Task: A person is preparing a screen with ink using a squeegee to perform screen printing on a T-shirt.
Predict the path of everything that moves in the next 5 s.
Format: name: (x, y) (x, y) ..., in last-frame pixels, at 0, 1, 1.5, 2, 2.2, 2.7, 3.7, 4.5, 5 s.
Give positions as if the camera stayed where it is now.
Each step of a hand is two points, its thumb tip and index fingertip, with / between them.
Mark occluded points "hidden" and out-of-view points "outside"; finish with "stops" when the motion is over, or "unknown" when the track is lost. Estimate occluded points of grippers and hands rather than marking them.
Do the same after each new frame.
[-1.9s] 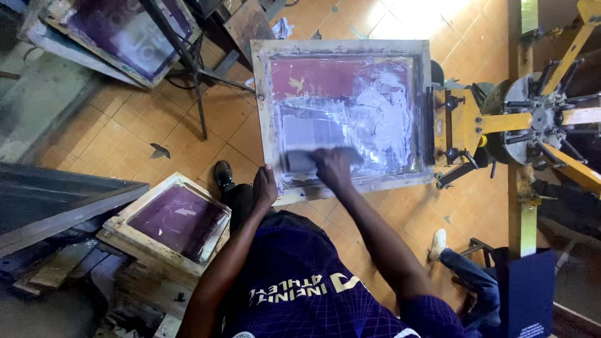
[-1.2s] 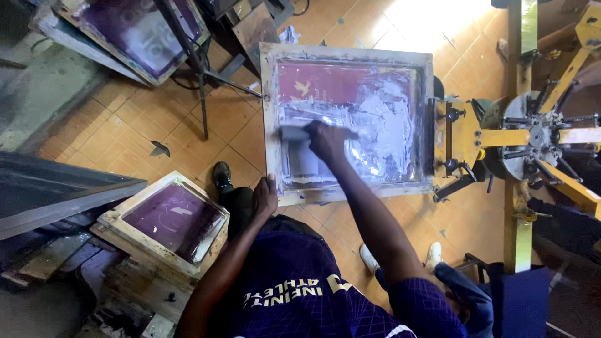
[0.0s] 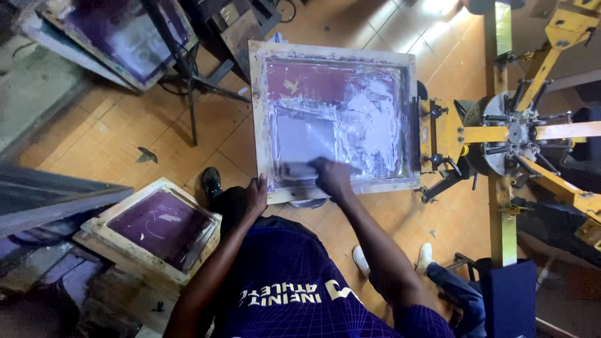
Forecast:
dark grey squeegee: (317, 170) (362, 133) (402, 171) (455, 134) (496, 102) stops
wooden printing screen with white ink: (336, 121) (346, 117) (343, 120) (336, 123) (338, 120) (359, 103) (399, 80) (402, 71) (402, 77)
dark navy T-shirt on platen: hidden hidden hidden hidden hidden hidden (294, 108) outside hidden
yellow rotary printing press carousel: (516, 132) (516, 132) (516, 132) (516, 132) (516, 132) (516, 132) (525, 100) (550, 105) (550, 105)
left hand: (263, 172)/(265, 185) (271, 171)/(271, 187) (269, 170)/(271, 187) (271, 173)/(267, 189) (275, 191)/(266, 186) (266, 172)/(269, 185) (277, 169)/(280, 187) (276, 149)/(279, 158) (280, 168)/(285, 175)
right hand: (320, 175)/(309, 164) (331, 140)/(318, 124) (354, 170)/(349, 156) (408, 140)/(422, 128) (380, 145)/(385, 131) (275, 208)/(277, 193) (318, 220)/(331, 201) (327, 218)/(331, 201) (324, 224)/(325, 207)

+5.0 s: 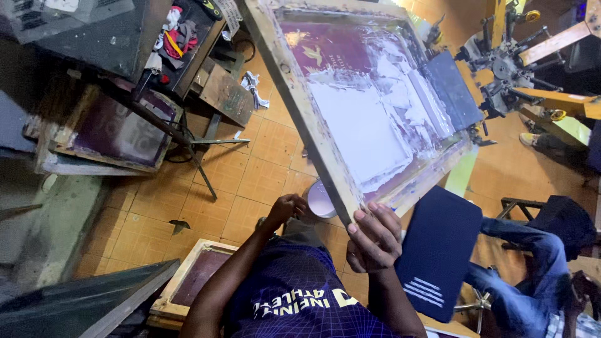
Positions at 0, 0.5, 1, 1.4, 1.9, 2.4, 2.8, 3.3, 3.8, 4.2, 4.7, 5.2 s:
dark grey squeegee: (453, 91) (453, 91) (453, 91) (453, 91) (453, 91) (400, 112) (354, 139) (302, 142) (308, 164) (308, 178) (300, 152) (322, 207)
wooden printing screen with white ink: (362, 97) (360, 107) (357, 107) (333, 126) (329, 128) (322, 134) (327, 135) (329, 132) (324, 136) stops
dark navy T-shirt on platen: (439, 252) (439, 252) (295, 181) hidden hidden hidden hidden hidden hidden hidden hidden hidden
left hand: (297, 197)/(304, 201) (304, 219)/(305, 213) (276, 153)/(273, 152) (269, 176)/(265, 170) (276, 195)/(280, 196) (276, 197)/(281, 206) (280, 211)/(274, 203) (280, 201)/(280, 209) (280, 204)/(278, 209) (276, 206)/(276, 211) (275, 207)/(278, 215) (279, 208)/(275, 205)
right hand: (351, 244)/(345, 228) (348, 247)/(342, 234) (332, 241)/(329, 233) (297, 241)/(297, 240) (306, 224)/(304, 214) (392, 117)/(407, 112) (347, 151)/(339, 141) (302, 151)/(292, 149) (313, 168)/(300, 162) (313, 180)/(302, 178) (300, 152)/(289, 148) (322, 203)/(313, 201)

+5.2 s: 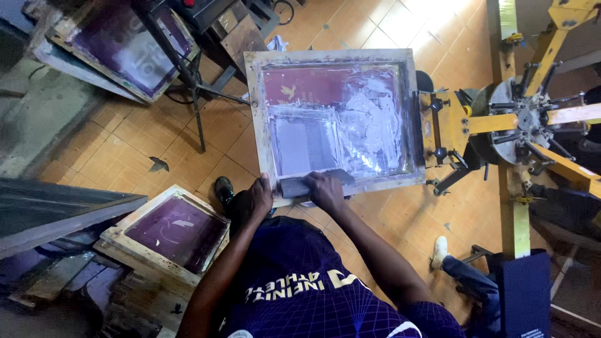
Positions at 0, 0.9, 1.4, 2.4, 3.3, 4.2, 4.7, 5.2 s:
dark grey squeegee: (315, 183) (312, 175) (317, 112) (320, 124) (334, 128) (325, 166) (329, 100) (364, 147)
wooden printing screen with white ink: (335, 124) (333, 118) (339, 116) stops
left hand: (268, 178)/(264, 174) (264, 167)/(266, 183) (269, 169)/(270, 185) stops
right hand: (311, 186)/(303, 182) (311, 183)/(305, 174) (318, 115)/(308, 101) (311, 140)/(307, 117) (333, 129)/(342, 126) (323, 171)/(313, 164) (323, 111)/(313, 99) (363, 159)/(370, 151)

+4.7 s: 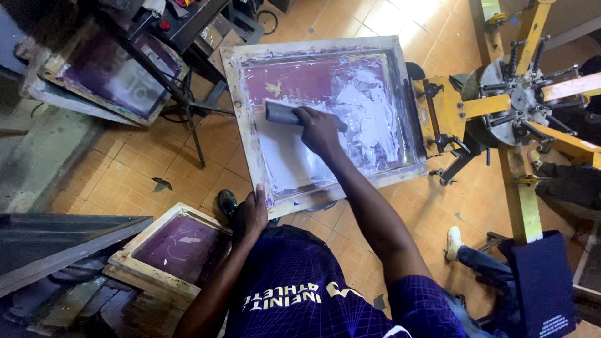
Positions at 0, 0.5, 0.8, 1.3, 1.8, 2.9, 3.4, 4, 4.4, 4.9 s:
dark grey squeegee: (302, 117) (348, 155) (398, 117) (434, 104) stops
wooden printing screen with white ink: (325, 122) (322, 123) (314, 122) (328, 114) (354, 82) (345, 99) (347, 95) (350, 109) (339, 106) (323, 127)
dark navy T-shirt on platen: hidden hidden hidden hidden (284, 150) outside stops
dark navy T-shirt on platen: (543, 284) (543, 284) (543, 284) (543, 284) (543, 284) (543, 284) (543, 284) (288, 190) (271, 175) hidden
yellow rotary printing press carousel: (519, 100) (519, 100) (519, 100) (519, 100) (482, 83) (506, 92) (506, 92) (514, 101) stops
left hand: (261, 185)/(264, 202) (259, 184)/(262, 203) (256, 184)/(261, 198) (251, 182)/(268, 197) (279, 187)/(282, 204) (265, 166)/(267, 166) (280, 195)/(283, 197) (274, 159)/(271, 152) (268, 138)/(263, 122) (253, 183)/(261, 198)
right hand: (305, 124)/(294, 114) (353, 164)/(358, 156) (390, 123)/(403, 112) (267, 222)/(264, 201) (295, 229)/(302, 210) (282, 222)/(287, 213) (293, 225)/(291, 220) (302, 240)/(299, 232) (285, 235)/(278, 228) (267, 226)/(265, 220)

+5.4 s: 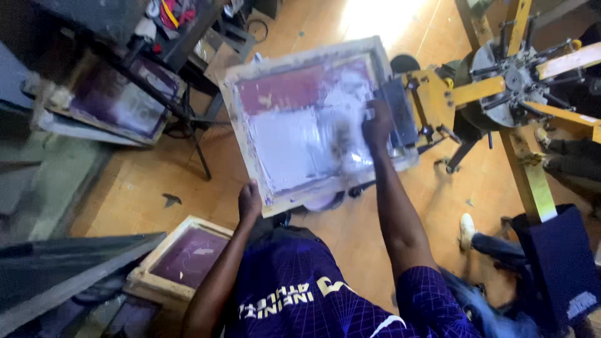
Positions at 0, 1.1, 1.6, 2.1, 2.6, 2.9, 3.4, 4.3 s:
dark grey squeegee: (395, 113) (251, 121) (231, 120) (249, 176) (254, 157) (280, 148) (231, 132) (252, 158)
left hand: (253, 178)/(257, 186) (263, 190)/(266, 197) (266, 193)/(266, 199) (265, 198)/(264, 196) (262, 195)/(260, 193) (257, 187)/(268, 202) (264, 189)/(268, 198) (258, 187)/(267, 201)
right hand: (365, 113)/(363, 108) (295, 129)/(298, 119) (278, 118)/(266, 116) (296, 166)/(285, 170) (297, 155)/(284, 143) (318, 148)/(317, 138) (288, 136)/(277, 131) (300, 162)/(290, 157)

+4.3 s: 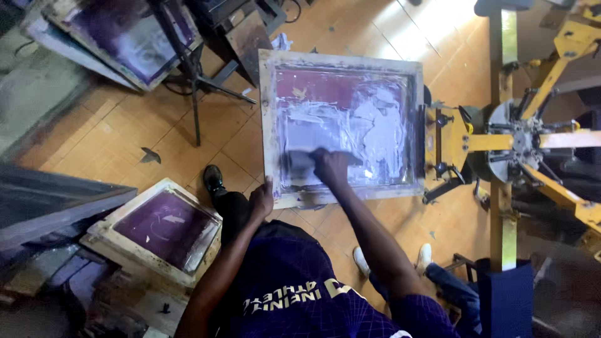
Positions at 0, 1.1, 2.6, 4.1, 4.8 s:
dark grey squeegee: (322, 159) (320, 185) (337, 193) (495, 123) (495, 123)
wooden printing screen with white ink: (342, 129) (345, 122) (350, 127) (420, 109) (415, 102)
left hand: (269, 175)/(271, 190) (272, 175)/(272, 187) (279, 186)/(278, 202) (298, 181)/(301, 196) (289, 160)/(279, 170)
right hand: (318, 162)/(309, 154) (317, 185)/(307, 177) (322, 192)/(315, 176) (318, 223)/(327, 210) (324, 212)/(327, 211)

